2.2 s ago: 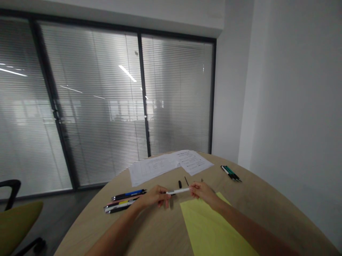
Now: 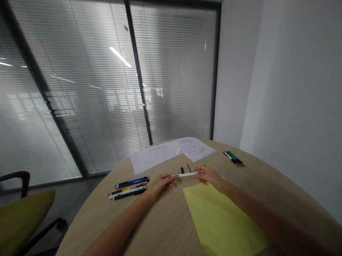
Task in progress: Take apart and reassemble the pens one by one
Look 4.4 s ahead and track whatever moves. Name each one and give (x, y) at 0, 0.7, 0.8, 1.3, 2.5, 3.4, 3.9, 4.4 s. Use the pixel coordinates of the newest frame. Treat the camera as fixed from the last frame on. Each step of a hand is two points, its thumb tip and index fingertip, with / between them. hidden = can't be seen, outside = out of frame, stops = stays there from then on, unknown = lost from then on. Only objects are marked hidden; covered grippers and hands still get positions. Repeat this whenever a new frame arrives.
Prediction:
white pen barrel with black clip: (184, 175) (175, 170) (173, 168) (167, 170) (160, 167) (179, 172) (182, 177) (169, 174)
left hand: (175, 178)/(176, 180) (164, 168)/(165, 175) (163, 167)/(164, 174) (160, 167)/(159, 175) (155, 162)/(153, 168) (168, 166)/(168, 175) (178, 182)/(178, 186) (174, 172)/(174, 179)
right hand: (195, 176)/(193, 173) (207, 165)/(205, 164) (210, 165)/(208, 163) (213, 167)/(210, 166) (213, 168)/(210, 168) (194, 174)/(194, 178) (194, 171)/(194, 173) (192, 171)/(188, 174)

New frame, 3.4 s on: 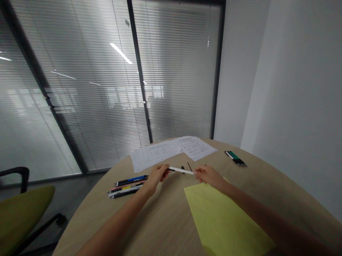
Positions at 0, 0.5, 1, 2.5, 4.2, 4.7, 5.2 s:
white pen barrel with black clip: (180, 171) (183, 176) (170, 173) (182, 183) (184, 180) (175, 175) (173, 173)
left hand: (169, 165)/(169, 174) (178, 181)/(178, 185) (175, 171)/(175, 178) (181, 186)/(181, 191) (185, 183)/(187, 188) (179, 173)/(181, 177) (173, 176)/(175, 177)
right hand: (195, 173)/(195, 177) (195, 170)/(195, 172) (193, 170)/(189, 173) (200, 177)/(197, 176) (202, 178)/(196, 172) (192, 170)/(194, 171) (191, 167)/(191, 167)

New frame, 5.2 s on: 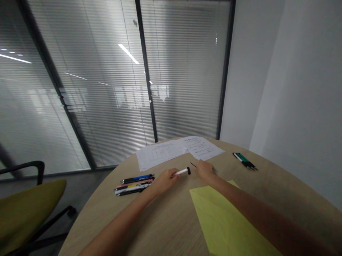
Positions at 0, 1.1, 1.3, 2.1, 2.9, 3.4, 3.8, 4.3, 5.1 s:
white pen barrel with black clip: (178, 174) (184, 175) (184, 175) (186, 177) (183, 174) (188, 181) stops
thin dark ink refill: (194, 166) (211, 177) (212, 176) (196, 170) hidden hidden hidden hidden hidden
left hand: (178, 176)/(180, 178) (183, 178)/(188, 176) (183, 177)/(188, 176) (187, 180)/(190, 183) (185, 178)/(187, 180) (191, 185)/(193, 187) stops
right hand: (197, 168)/(197, 168) (222, 179)/(220, 182) (222, 179)/(220, 182) (207, 171)/(203, 162) (205, 170)/(200, 169) (213, 172)/(212, 171) (213, 173)/(212, 173) (213, 173)/(212, 173) (212, 176)/(211, 175)

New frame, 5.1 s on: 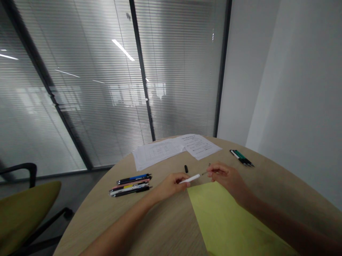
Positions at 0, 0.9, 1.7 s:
white pen barrel with black clip: (188, 180) (181, 176) (176, 169)
left hand: (191, 184)/(193, 186) (184, 173)/(187, 176) (176, 172)/(179, 174)
right hand: (209, 175)/(208, 173) (203, 180)/(198, 175) (188, 167)/(185, 167)

